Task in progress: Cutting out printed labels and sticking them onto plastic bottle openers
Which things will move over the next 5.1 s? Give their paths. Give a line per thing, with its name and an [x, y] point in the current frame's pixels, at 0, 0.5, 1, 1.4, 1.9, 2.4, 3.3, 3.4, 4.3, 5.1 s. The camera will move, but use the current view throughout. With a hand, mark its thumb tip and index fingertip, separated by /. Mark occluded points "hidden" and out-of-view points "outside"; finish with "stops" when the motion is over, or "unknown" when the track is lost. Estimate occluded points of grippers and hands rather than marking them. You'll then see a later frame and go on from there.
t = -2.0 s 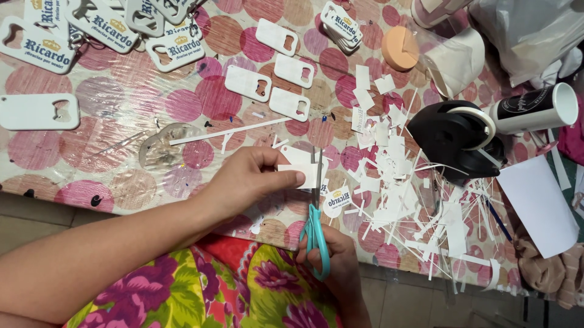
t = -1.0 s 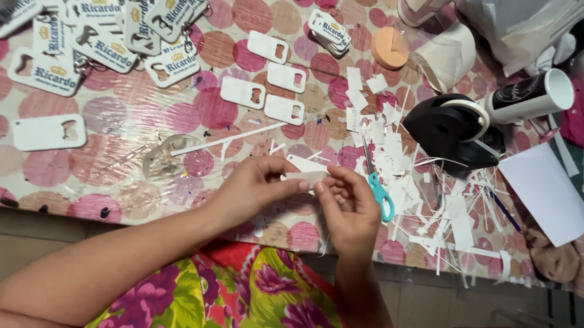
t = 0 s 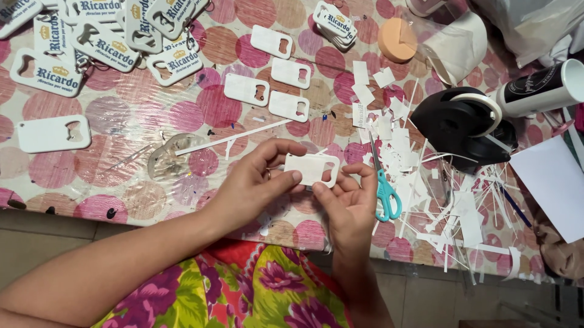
white plastic bottle opener: [312, 169] [312, 173] [310, 182] [306, 181] [310, 181] [312, 179] [303, 179] [301, 179] [315, 170] [317, 169]
cut-out paper label: [306, 169] [306, 172] [306, 165] [304, 165] [303, 164] [303, 155] [297, 173] [293, 179] [309, 169] [310, 168]
left hand: [297, 176]/[303, 150] [295, 173]/[303, 153] [295, 163]/[301, 155] [295, 162]/[300, 157] [294, 164]/[298, 153] [289, 153]/[291, 152] [294, 184]/[287, 174] [292, 187]/[291, 160] [297, 178]/[305, 145] [296, 177]/[303, 144]
right hand: [317, 183]/[346, 168] [327, 176]/[349, 166] [303, 182]/[332, 158] [351, 173]/[337, 189] [335, 177]/[344, 170] [331, 186]/[302, 199] [323, 179]/[341, 162] [324, 178]/[340, 161] [317, 181]/[350, 157] [317, 178]/[351, 154]

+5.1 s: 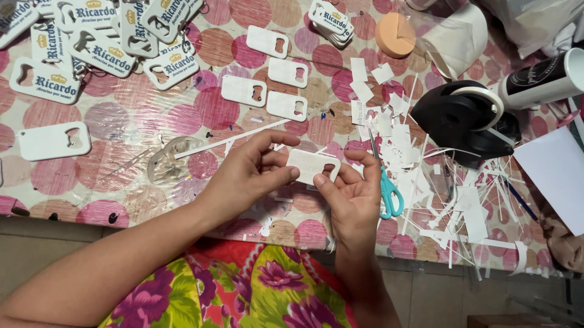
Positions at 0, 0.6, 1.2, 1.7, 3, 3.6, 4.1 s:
left hand: [293, 176]/[299, 143] [294, 174]/[300, 145] [296, 178]/[302, 148] [295, 178]/[302, 143] [296, 176]/[304, 153] stops
right hand: [314, 176]/[348, 151] [313, 181]/[325, 158] [316, 185]/[329, 160] [316, 187]/[330, 162] [324, 178]/[342, 152] [323, 177]/[338, 153] [342, 172]/[347, 149]

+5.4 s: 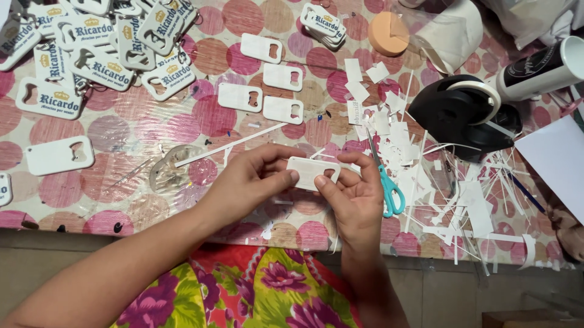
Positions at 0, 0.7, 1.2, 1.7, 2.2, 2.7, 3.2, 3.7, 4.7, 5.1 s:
white plastic bottle opener: [313, 173] hidden hidden hidden hidden [364, 109] [336, 118] [344, 126] [316, 166] [258, 170]
cut-out paper label: [308, 173] hidden hidden hidden hidden [357, 109] [331, 119] [338, 129] [311, 166] [254, 170]
left hand: [295, 178]/[302, 155] [449, 108]/[446, 109] [479, 114]/[471, 114] [487, 109]/[481, 110] [507, 124]/[501, 126] [359, 111]/[351, 124] [333, 130]/[331, 128] [338, 138]/[343, 134] [312, 170]/[311, 173] [251, 183]/[255, 174]
right hand: [317, 178]/[339, 155] [513, 111]/[511, 107] [491, 123]/[492, 134] [522, 137]/[522, 148] [535, 143]/[531, 139] [408, 171]/[418, 166] [341, 128]/[336, 129] [344, 132]/[343, 140] [308, 189]/[321, 152] [271, 170]/[271, 166]

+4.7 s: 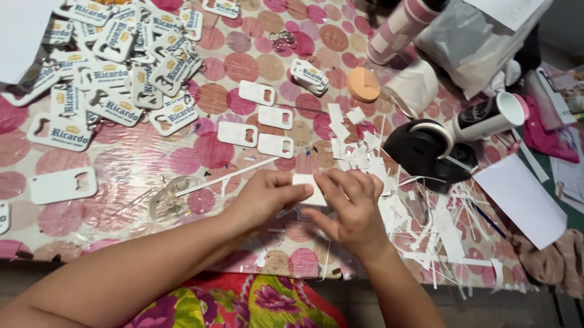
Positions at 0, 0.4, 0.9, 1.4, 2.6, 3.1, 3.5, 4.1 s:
white plastic bottle opener: [312, 190] [259, 193] [247, 64] [252, 71] stops
white plastic bottle opener: [63, 185] [63, 185] [54, 177] [122, 182] [264, 203] [272, 200] [274, 196] [274, 207]
cut-out paper label: [308, 190] [257, 194] [244, 61] [248, 69] stops
cut-out paper label: [302, 208] [302, 208] [302, 208] [302, 208] [329, 198] [293, 207] [270, 198] [273, 208]
left hand: [309, 194]/[308, 196] [255, 205]/[258, 197] [51, 208]/[39, 198] [111, 199]/[94, 183] [256, 220]/[258, 186] [265, 216]/[264, 185] [265, 216]/[264, 188] [262, 212]/[267, 194]
right hand: [306, 209]/[318, 177] [273, 193]/[272, 190] [253, 62]/[257, 59] [330, 82]/[335, 65] [336, 200]/[331, 192] [301, 212]/[294, 205] [274, 214]/[270, 200] [277, 211]/[283, 194]

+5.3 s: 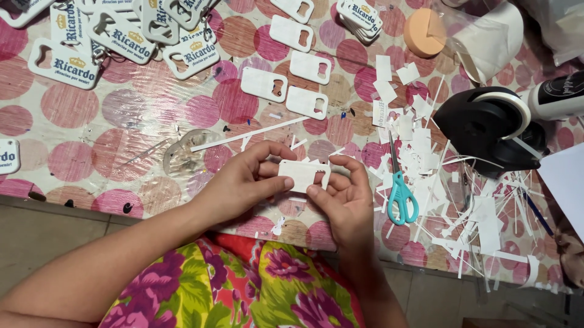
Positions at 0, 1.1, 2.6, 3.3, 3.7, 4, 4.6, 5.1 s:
white plastic bottle opener: [304, 176] [306, 180] [307, 178] [306, 178] [311, 181] [351, 180] hidden hidden
cut-out paper label: [298, 176] [301, 179] [300, 178] [300, 178] [306, 182] [361, 182] hidden hidden
left hand: [288, 185]/[292, 161] [281, 168]/[293, 160] [291, 184]/[302, 159] [293, 185]/[304, 164] [294, 185]/[306, 165] [345, 186]/[342, 189] [498, 127]/[491, 127] [505, 143]/[491, 143]
right hand: [307, 190]/[331, 158] [309, 188]/[335, 161] [309, 188]/[334, 160] [310, 189]/[334, 160] [311, 186]/[336, 157] [346, 187]/[380, 160] [516, 143]/[511, 144] [539, 177]/[535, 176]

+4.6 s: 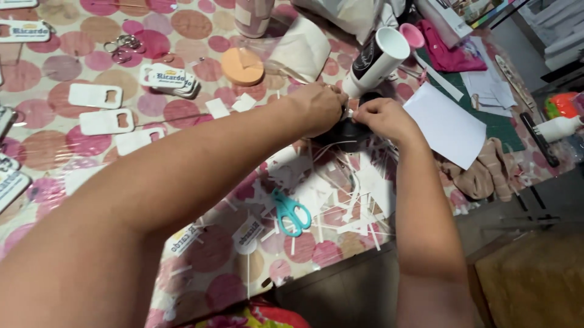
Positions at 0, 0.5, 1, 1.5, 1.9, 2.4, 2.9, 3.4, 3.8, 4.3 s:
white plastic bottle opener: hidden hidden [354, 124] [253, 152] [247, 154] [246, 162] [240, 177] [223, 213] [184, 223] [71, 157]
cut-out paper label: hidden hidden hidden [247, 154] [241, 157] [240, 164] [233, 179] [219, 214] [180, 224] [67, 157]
left hand: [330, 111]/[330, 112] [349, 119]/[341, 123] [350, 123]/[341, 121] [246, 160]/[244, 161] [241, 167]/[243, 165] [239, 172]/[242, 174] [238, 178]/[242, 182] [226, 220]/[227, 216] [182, 228]/[182, 213] [68, 155]/[57, 148]
right hand: [353, 115]/[353, 117] [386, 132]/[385, 132] [397, 127]/[397, 119] [267, 166]/[270, 162] [257, 165]/[258, 166] [256, 169]/[275, 176] [251, 194]/[244, 186] [234, 219]/[233, 203] [203, 226]/[201, 209] [216, 225]/[212, 194]

